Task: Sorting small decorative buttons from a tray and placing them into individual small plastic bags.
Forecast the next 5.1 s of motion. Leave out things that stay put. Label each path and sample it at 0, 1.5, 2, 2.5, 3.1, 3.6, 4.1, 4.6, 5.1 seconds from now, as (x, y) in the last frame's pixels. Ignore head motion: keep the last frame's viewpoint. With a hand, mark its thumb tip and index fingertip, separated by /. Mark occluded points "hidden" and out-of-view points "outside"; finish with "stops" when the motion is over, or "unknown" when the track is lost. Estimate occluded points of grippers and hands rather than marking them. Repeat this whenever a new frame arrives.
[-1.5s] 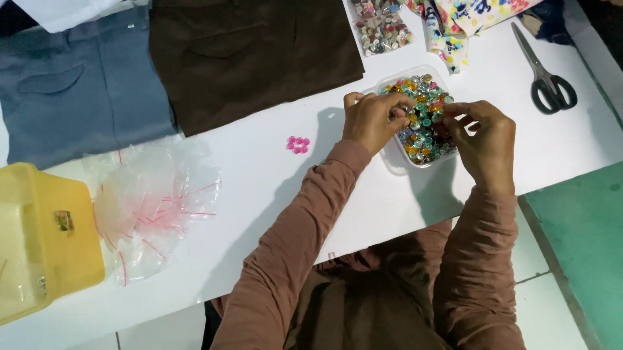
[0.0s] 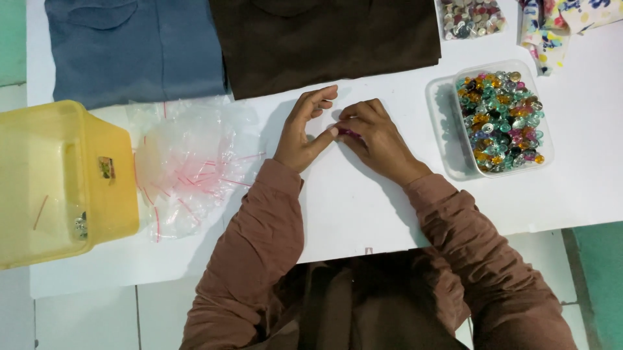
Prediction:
bunch of pink buttons: (349, 132) (362, 131) (362, 131) (361, 131) (358, 132) (362, 130) (363, 130) (358, 131) (354, 132)
left hand: (337, 130)/(334, 88) (353, 142)/(361, 110) stops
right hand: (342, 134)/(337, 128) (369, 138)/(368, 123) (375, 134)/(371, 123) (379, 132)/(378, 122) (364, 136)/(358, 121) (371, 133)/(367, 122) (366, 133)/(363, 120) (363, 134)/(360, 126) (359, 138)/(357, 129)

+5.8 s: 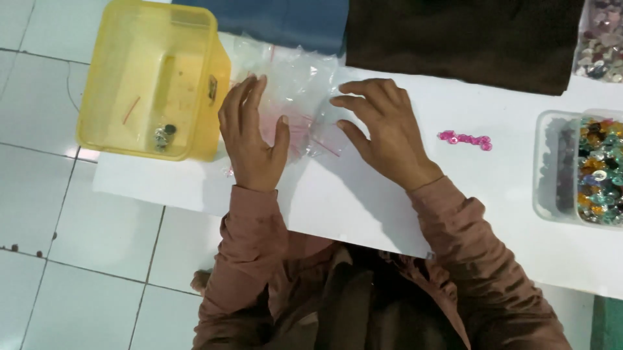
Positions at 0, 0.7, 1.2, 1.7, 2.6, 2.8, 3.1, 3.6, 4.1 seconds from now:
small clear zip bag: hidden (262, 96) (419, 88) (473, 118) (448, 125) (446, 126) (455, 129) (442, 128) (436, 122)
left hand: (283, 115)/(265, 79) (278, 124)/(209, 92) (425, 91)/(424, 84) (462, 119)/(466, 109) (457, 122)/(450, 122) (452, 127)/(450, 125) (451, 132)/(447, 128) (439, 143)/(456, 112) (449, 135)/(464, 103)
right hand: (342, 119)/(333, 103) (282, 93)/(281, 91) (415, 125)/(429, 120) (491, 110)/(493, 110) (460, 127)/(465, 119) (458, 127)/(467, 124) (455, 128)/(460, 129) (443, 138)/(453, 121) (454, 129)/(448, 121)

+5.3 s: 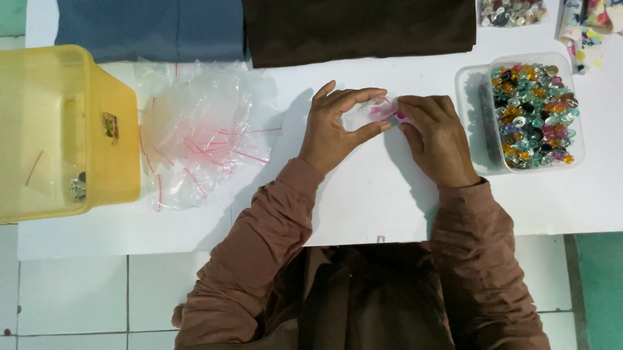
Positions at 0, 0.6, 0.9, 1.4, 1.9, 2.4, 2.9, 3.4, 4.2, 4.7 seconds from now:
small clear zip bag: (370, 112) (374, 116) (374, 116) (373, 116) (376, 116) (368, 111) (369, 114) (371, 113) (361, 102) (367, 110)
bunch of pink buttons: (387, 112) (387, 112) (387, 112) (365, 124) (372, 124) (360, 123) (360, 122) (358, 123) (348, 112) (354, 120)
left hand: (390, 127)/(384, 93) (394, 131)/(390, 97) (397, 133)/(386, 101) (393, 131)/(390, 96) (396, 134)/(392, 98) (392, 128)/(385, 91) (390, 128)/(385, 92) (392, 129)/(386, 93) (382, 115)/(370, 75) (389, 123)/(383, 89)
right hand: (402, 122)/(398, 107) (420, 104)/(415, 98) (402, 105)/(397, 101) (403, 119)/(398, 118) (418, 104)/(416, 101) (392, 111)/(386, 101) (393, 118)/(390, 115) (414, 103)/(415, 92) (373, 116)/(370, 103) (410, 98)/(403, 95)

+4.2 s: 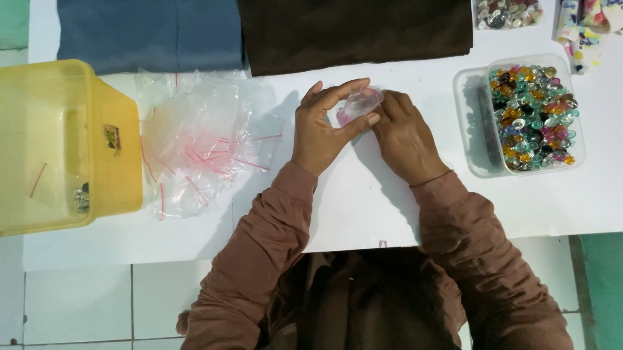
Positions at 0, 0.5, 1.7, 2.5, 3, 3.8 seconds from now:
small clear zip bag: (358, 106) (364, 113) (368, 124) (376, 116) (371, 121) (374, 115)
bunch of pink buttons: (343, 118) (349, 125) (365, 142) (377, 135) (371, 134) (371, 128)
left hand: (379, 118)/(366, 79) (387, 126)/(379, 92) (368, 109)/(371, 101) (373, 113)/(373, 102) (373, 116)/(374, 107) (369, 107)/(371, 103)
right hand: (371, 119)/(368, 106) (406, 100)/(399, 98) (383, 109)/(385, 106) (390, 101)/(392, 102) (377, 112)/(380, 109) (387, 102)/(385, 103)

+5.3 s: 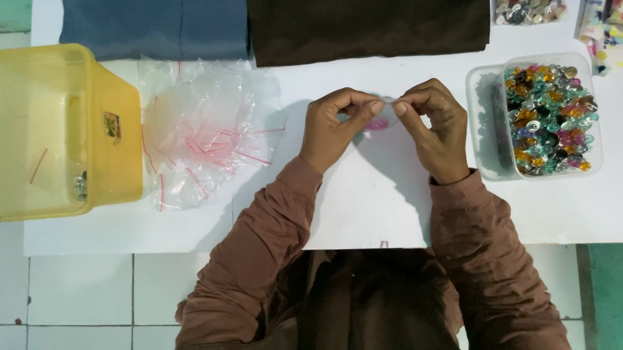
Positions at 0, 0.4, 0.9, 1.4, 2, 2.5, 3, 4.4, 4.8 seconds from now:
small clear zip bag: (384, 112) (382, 114) (381, 115) (388, 111) (396, 87) (396, 76) (402, 73) (369, 125) (389, 94)
bunch of pink buttons: (377, 124) (376, 128) (378, 128) (378, 135) (383, 118) (384, 107) (385, 104) (382, 107) (405, 86)
left hand: (382, 104)/(383, 101) (383, 110)/(382, 103) (381, 108)/(383, 105) (380, 107)/(382, 107) (379, 105)/(381, 97) (376, 104)/(377, 88) (384, 107)/(379, 88) (374, 106)/(368, 76) (360, 92)/(360, 75)
right hand: (397, 100)/(396, 102) (395, 103)/(393, 103) (392, 103)/(393, 105) (408, 94)/(407, 96) (390, 106)/(393, 101) (386, 108)/(391, 100) (387, 108)/(394, 100) (380, 115)/(386, 99) (409, 93)/(418, 89)

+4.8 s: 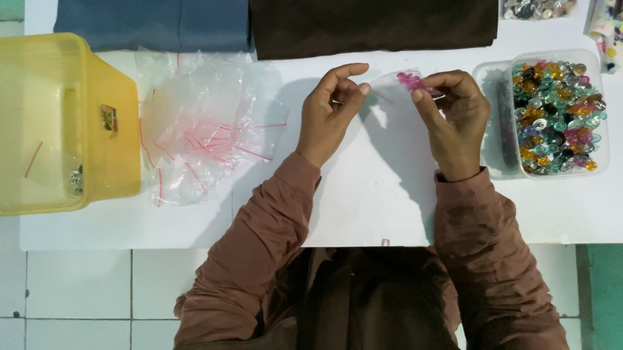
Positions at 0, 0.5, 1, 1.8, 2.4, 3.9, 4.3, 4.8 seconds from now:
small clear zip bag: (394, 90) (394, 78) (387, 105) (384, 113) (385, 108) (401, 83) (397, 74) (391, 104)
bunch of pink buttons: (411, 82) (378, 100) (377, 121) (376, 128) (379, 129) (384, 99) (385, 101) (377, 128)
left hand: (365, 88)/(365, 70) (377, 102)/(369, 62) (381, 97)/(384, 90) (382, 93)/(389, 92) (373, 89)/(379, 89) (382, 107)/(383, 79) (382, 105)/(383, 78) (384, 106)/(386, 91)
right hand: (415, 89)/(424, 85) (413, 90)/(425, 76) (395, 102)/(412, 75) (399, 99)/(397, 100) (387, 109)/(393, 107) (405, 94)/(411, 79) (394, 102)/(399, 95) (403, 96)/(403, 96)

